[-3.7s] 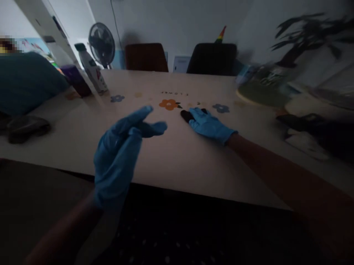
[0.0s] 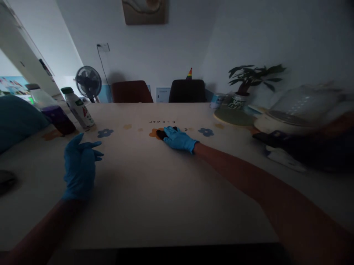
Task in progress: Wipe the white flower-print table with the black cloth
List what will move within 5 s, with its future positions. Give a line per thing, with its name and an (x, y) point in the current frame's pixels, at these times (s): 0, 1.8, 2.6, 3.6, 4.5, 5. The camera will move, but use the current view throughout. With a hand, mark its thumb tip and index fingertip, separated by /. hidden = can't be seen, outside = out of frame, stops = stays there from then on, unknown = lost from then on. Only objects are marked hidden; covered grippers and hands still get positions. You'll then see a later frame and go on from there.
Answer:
black cloth: (164, 133) hidden (141, 159) (141, 123) (132, 155) (114, 153)
left hand: (91, 154)/(84, 136) (97, 153)/(90, 137) (98, 152)/(92, 138) (98, 152)/(94, 138) (94, 152)/(90, 137) (95, 152)/(91, 137)

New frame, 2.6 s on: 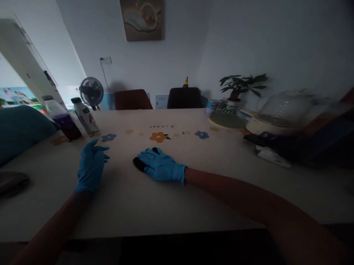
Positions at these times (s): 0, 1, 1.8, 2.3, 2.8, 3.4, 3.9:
black cloth: (142, 161) (142, 128) (134, 157) (117, 156) (133, 130) (147, 125) (153, 140)
right hand: (143, 171)/(134, 158) (136, 132)/(140, 127) (133, 165)/(130, 152) (115, 160)/(117, 157) (129, 131)/(133, 129) (143, 128)/(147, 126) (152, 143)/(150, 138)

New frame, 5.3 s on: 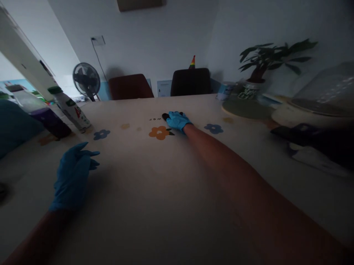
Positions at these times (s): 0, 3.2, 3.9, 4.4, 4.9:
black cloth: (168, 116) (199, 145) (199, 132) (199, 124) (206, 159)
left hand: (89, 161)/(87, 145) (90, 160)/(91, 143) (91, 160)/(92, 147) (90, 158)/(92, 145) (92, 159)/(95, 145)
right hand: (165, 117)/(168, 116) (200, 151)/(194, 139) unknown

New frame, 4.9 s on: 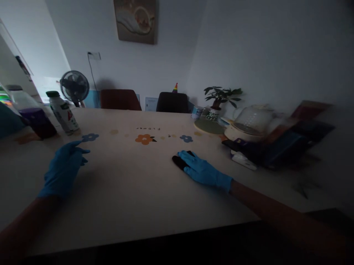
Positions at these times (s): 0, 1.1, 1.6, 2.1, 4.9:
black cloth: (180, 161) (151, 126) (146, 139) (136, 158) (119, 136)
left hand: (82, 156)/(84, 144) (86, 154)/(86, 144) (82, 153)/(82, 142) (82, 153)/(82, 143) (124, 137)/(123, 137)
right hand: (183, 169)/(176, 154) (148, 126)/(152, 125) unknown

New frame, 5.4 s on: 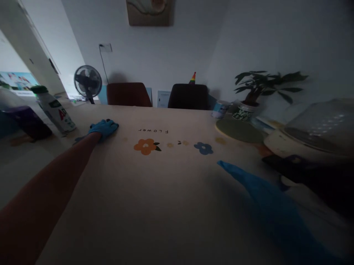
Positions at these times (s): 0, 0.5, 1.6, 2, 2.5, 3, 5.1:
black cloth: (111, 137) (105, 135) (118, 145) (120, 130) (123, 130) (128, 160) (182, 152)
right hand: (230, 186)/(223, 166) (229, 189)/(223, 163) (228, 188)/(211, 173) (232, 196)/(213, 179) (235, 194)/(216, 177) (235, 190)/(217, 171) (237, 194)/(221, 170)

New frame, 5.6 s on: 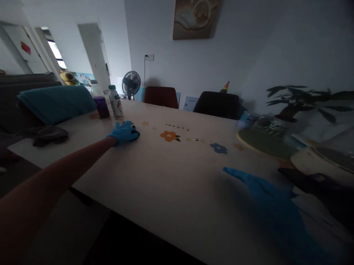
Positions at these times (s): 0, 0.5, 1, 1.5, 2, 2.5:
black cloth: (133, 131) (122, 143) (206, 172) (204, 162) (136, 132) (154, 130)
left hand: (137, 133)/(135, 130) (125, 146)/(123, 136) (215, 188)/(212, 168) (210, 174)/(208, 166) (141, 133)/(139, 132) (159, 131)/(154, 131)

